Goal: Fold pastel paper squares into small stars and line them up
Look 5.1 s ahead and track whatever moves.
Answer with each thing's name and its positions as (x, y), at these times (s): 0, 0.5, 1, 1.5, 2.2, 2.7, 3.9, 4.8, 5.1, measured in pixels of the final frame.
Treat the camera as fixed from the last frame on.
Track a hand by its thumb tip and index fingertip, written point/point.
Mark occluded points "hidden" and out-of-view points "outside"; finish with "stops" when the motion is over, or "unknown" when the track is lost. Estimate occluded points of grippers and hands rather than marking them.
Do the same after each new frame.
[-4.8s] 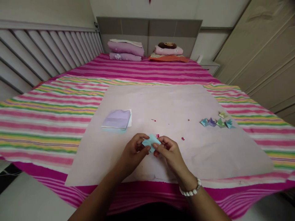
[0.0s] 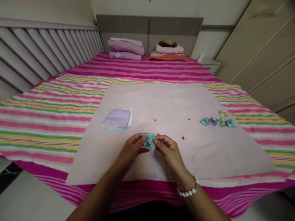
light blue origami paper star: (149, 141) (151, 141) (153, 140) (154, 147) (153, 143) (152, 142) (147, 142) (150, 146) (151, 145)
left hand: (147, 136)/(150, 136) (146, 136)/(149, 136) (148, 138)/(148, 137) (153, 143)/(152, 140) (148, 141)/(147, 135) (149, 141)/(150, 136) (145, 144)/(147, 135) (150, 145)/(148, 137) (147, 145)/(152, 147)
right hand: (154, 140)/(154, 139) (157, 140)/(153, 138) (154, 143)/(153, 138) (154, 144)/(153, 145) (155, 145)/(154, 146) (156, 146)/(152, 143) (149, 147)/(149, 146) (152, 144)/(150, 143) (152, 142)/(151, 143)

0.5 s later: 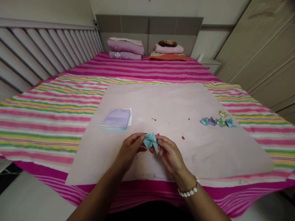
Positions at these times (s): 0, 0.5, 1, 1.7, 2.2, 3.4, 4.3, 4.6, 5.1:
light blue origami paper star: (151, 141) (153, 140) (154, 146) (153, 143) (152, 142) (147, 142) (150, 146) (151, 145) (151, 140)
left hand: (146, 136)/(149, 135) (148, 138)/(149, 137) (153, 143)/(152, 140) (148, 141)/(147, 135) (149, 141)/(150, 136) (145, 144)/(147, 135) (150, 145)/(149, 137) (147, 145)/(152, 146) (149, 144)/(151, 142)
right hand: (157, 140)/(153, 138) (154, 143)/(153, 138) (155, 144)/(154, 145) (155, 145)/(154, 146) (156, 146)/(152, 143) (149, 147)/(149, 145) (152, 144)/(150, 143) (152, 142)/(151, 143) (155, 142)/(152, 136)

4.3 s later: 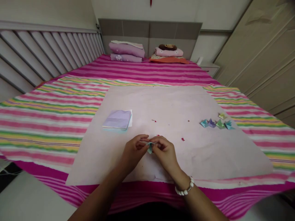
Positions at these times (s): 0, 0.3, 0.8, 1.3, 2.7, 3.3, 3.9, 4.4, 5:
left hand: (150, 146)/(149, 138) (147, 146)/(152, 147) (149, 145)/(151, 143) (151, 145)/(148, 136) (152, 141)/(148, 149) (151, 141)/(150, 144) (149, 146)/(148, 144) (150, 148)/(152, 146) (149, 149)/(146, 148)
right hand: (153, 145)/(150, 143) (152, 143)/(151, 144) (155, 143)/(152, 137) (152, 144)/(154, 143) (146, 151)/(147, 159) (149, 149)/(149, 147) (152, 146)/(153, 142) (151, 146)/(152, 143) (149, 150)/(148, 145)

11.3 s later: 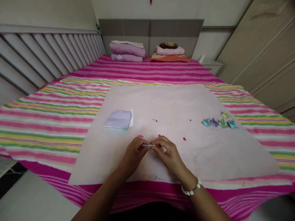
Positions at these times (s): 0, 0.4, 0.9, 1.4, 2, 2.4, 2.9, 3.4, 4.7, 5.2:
light blue origami paper star: (149, 145) (149, 147) (151, 148) (150, 146) (153, 147) (150, 144) (151, 140) (150, 135) stops
left hand: (149, 146)/(150, 146) (151, 148)/(149, 149) (150, 148)/(148, 151) (148, 143)/(148, 148) (150, 147)/(152, 147) (148, 144)/(148, 141) (150, 138)/(151, 137) (148, 136)/(149, 136) stops
right hand: (152, 145)/(149, 145) (153, 146)/(152, 150) (151, 148)/(151, 148) (151, 143)/(156, 147) (152, 139)/(155, 148) (153, 144)/(152, 142) (153, 137)/(151, 138) (152, 136)/(150, 136) (156, 137)/(154, 136) (156, 137)/(153, 137)

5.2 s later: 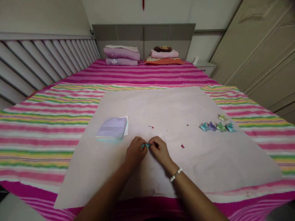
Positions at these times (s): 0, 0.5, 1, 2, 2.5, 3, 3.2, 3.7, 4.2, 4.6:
light blue origami paper star: (146, 145) (147, 146) (147, 140) (215, 115) (212, 117) stops
left hand: (144, 147)/(147, 145) (143, 145)/(147, 147) (146, 141)/(148, 137) (136, 147)/(137, 144) (128, 143)/(130, 140) (119, 137)/(114, 127) stops
right hand: (152, 146)/(149, 146) (153, 148)/(146, 148) (152, 145)/(150, 146) (219, 119)/(215, 117) (212, 115)/(211, 114) (135, 134)/(130, 134) (127, 133)/(122, 133) (127, 136)/(122, 133) stops

